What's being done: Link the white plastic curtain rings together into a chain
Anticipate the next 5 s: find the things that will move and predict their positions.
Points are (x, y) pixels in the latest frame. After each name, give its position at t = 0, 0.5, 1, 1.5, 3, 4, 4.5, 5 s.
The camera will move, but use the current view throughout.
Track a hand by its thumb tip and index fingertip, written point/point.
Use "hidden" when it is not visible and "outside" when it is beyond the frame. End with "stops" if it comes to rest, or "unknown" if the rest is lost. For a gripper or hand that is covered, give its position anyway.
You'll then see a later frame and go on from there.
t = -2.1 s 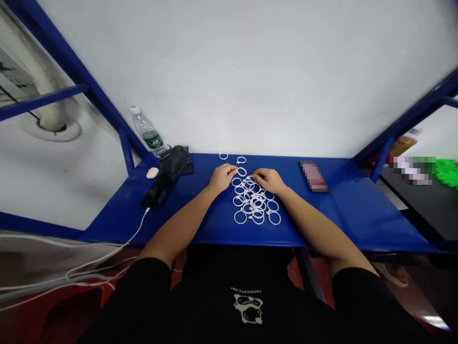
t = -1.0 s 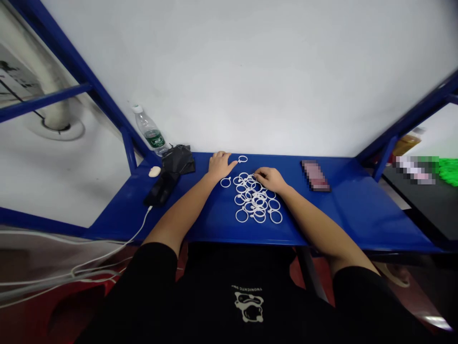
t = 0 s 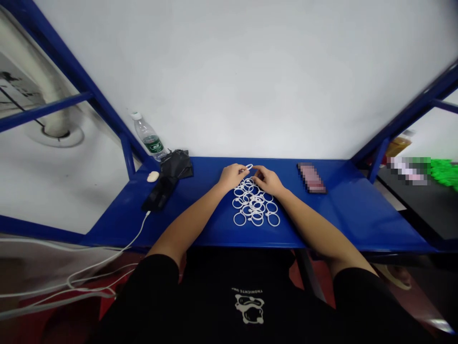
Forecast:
white plastic curtain ring: hidden hidden hidden hidden hidden (254, 184) (264, 175) (255, 181)
left hand: (248, 171)/(248, 170) (248, 175)/(250, 176) (249, 176)/(249, 177) (251, 179)/(252, 177) (256, 192)/(255, 182) (246, 178)/(246, 177) (250, 180)/(251, 177) (253, 188)/(251, 191)
right hand: (253, 178)/(251, 168) (250, 178)/(250, 177) (251, 178)/(250, 179) (257, 171)/(254, 169) (253, 217)/(247, 190) (255, 182)/(248, 181) (263, 169)/(263, 180) (254, 177)/(259, 187)

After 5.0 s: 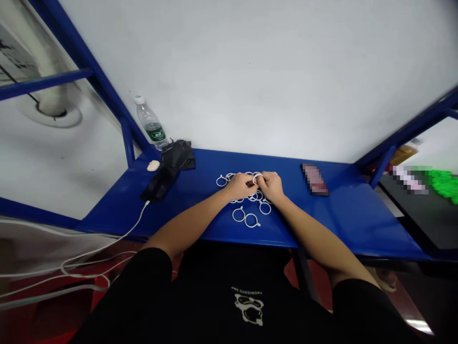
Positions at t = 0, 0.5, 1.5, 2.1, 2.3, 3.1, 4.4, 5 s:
white plastic curtain ring: (258, 179) (258, 183) (273, 178) (268, 174) (268, 173) (263, 168) (261, 163) (261, 163)
white plastic curtain ring: hidden hidden hidden hidden hidden hidden (256, 179) (266, 170)
left hand: (255, 185)/(253, 188) (252, 187)/(252, 188) (249, 177)/(249, 172) (248, 178)/(251, 180) (247, 178)/(251, 179) (252, 181)/(251, 181) (252, 180)/(255, 178) (246, 173)/(249, 171)
right hand: (257, 174)/(261, 185) (254, 182)/(260, 188) (265, 170)/(270, 176) (271, 171)/(266, 167) (270, 170)/(268, 170) (267, 172)/(262, 169) (258, 177)/(257, 180) (266, 171)/(263, 169)

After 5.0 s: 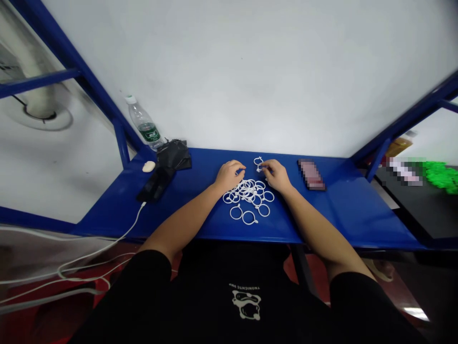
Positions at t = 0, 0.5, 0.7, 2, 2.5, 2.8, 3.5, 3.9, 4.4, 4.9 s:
white plastic curtain ring: (261, 167) (267, 169) (266, 163) (269, 160) stops
white plastic curtain ring: hidden (235, 176) (238, 175) (251, 175) (249, 177) (247, 176) (255, 168) stops
left hand: (243, 171)/(246, 169) (233, 173)/(234, 171) (234, 172)/(237, 173) (247, 175)/(250, 175) (243, 176)/(246, 178) (242, 176)/(246, 179) (244, 177)/(244, 176) (248, 172)/(249, 173) (252, 177)/(255, 176) (251, 176)/(254, 174)
right hand: (263, 168)/(260, 166) (270, 165)/(267, 165) (267, 167)/(264, 167) (255, 175)/(254, 181) (252, 177)/(251, 181) (251, 178)/(249, 182) (260, 169)/(258, 166) (255, 172)/(249, 172) (256, 175)/(253, 176) (259, 173)/(257, 176)

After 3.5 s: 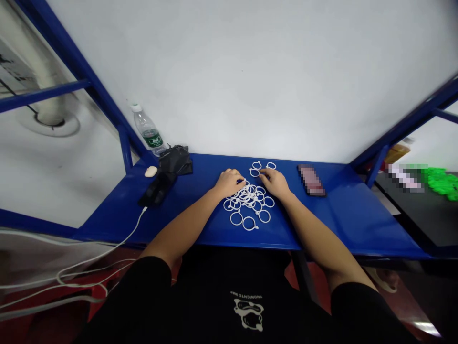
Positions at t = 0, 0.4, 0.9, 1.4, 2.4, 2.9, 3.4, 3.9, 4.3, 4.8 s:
white plastic curtain ring: hidden (250, 176) (254, 180) (256, 177) (260, 173) stops
white plastic curtain ring: hidden hidden hidden hidden (261, 190) (261, 190) (263, 185) (257, 183) stops
left hand: (244, 181)/(243, 181) (248, 177)/(248, 178) (252, 182)/(255, 181) (251, 181)/(253, 178) (247, 187)/(247, 191) (253, 187)/(252, 187) (253, 188)/(252, 189) (254, 188)/(254, 185) (249, 183)/(249, 186) (249, 184)/(250, 187)
right hand: (259, 174)/(257, 171) (254, 177)/(248, 177) (256, 180)/(252, 181) (259, 177)/(256, 181) (266, 189)/(265, 185) (264, 182)/(264, 182) (265, 185)/(264, 183) (257, 181)/(260, 188) (256, 183)/(251, 179) (258, 186)/(253, 185)

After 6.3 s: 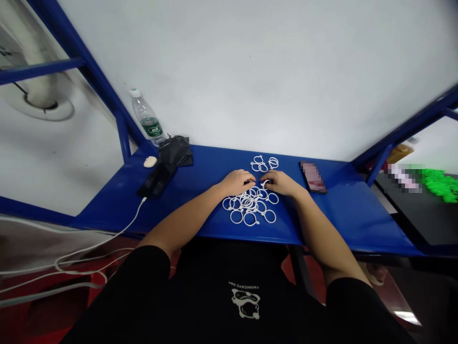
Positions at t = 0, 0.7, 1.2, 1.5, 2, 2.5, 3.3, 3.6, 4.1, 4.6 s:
white plastic curtain ring: (266, 184) (257, 177) (253, 176) (252, 178) (270, 168) (265, 167) stops
left hand: (254, 183)/(255, 182) (253, 179)/(253, 179) (248, 175)/(252, 175) (246, 175)/(250, 178) (254, 186)/(255, 184) (246, 171)/(244, 174) (249, 173)/(245, 177) (250, 174)/(244, 177) (255, 182)/(246, 182) (256, 186)/(247, 183)
right hand: (266, 185)/(260, 183) (257, 177)/(254, 176) (254, 179)/(255, 182) (253, 181)/(254, 184) (266, 170)/(268, 165) (255, 181)/(252, 173) (254, 183)/(253, 182) (256, 178)/(252, 177) (258, 180)/(254, 178) (260, 182)/(259, 185)

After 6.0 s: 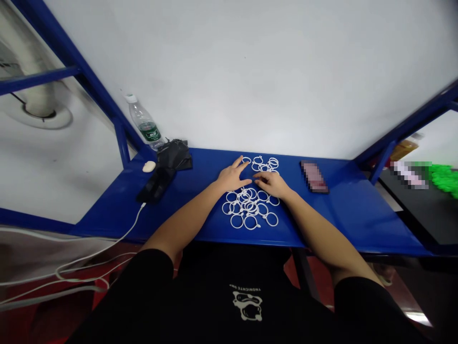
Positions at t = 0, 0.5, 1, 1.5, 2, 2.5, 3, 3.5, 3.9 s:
white plastic curtain ring: (246, 161) (243, 170) (242, 173) (243, 168) (253, 173) (264, 167) stops
white plastic curtain ring: hidden hidden hidden hidden hidden (240, 188) (244, 179) (251, 180) (255, 175)
left hand: (250, 180)/(249, 163) (244, 176)/(246, 171) (243, 177)/(247, 175) (242, 174)/(249, 173) (244, 175)/(251, 175) (246, 178)/(249, 175) (243, 176)/(242, 180) (251, 175)/(249, 179) (251, 175)/(251, 178)
right hand: (257, 181)/(253, 178) (257, 181)/(253, 178) (256, 183)/(253, 179) (253, 185)/(250, 182) (257, 178)/(256, 165) (264, 170)/(263, 164) (256, 180)/(253, 172) (257, 177)/(254, 174) (256, 178)/(254, 178)

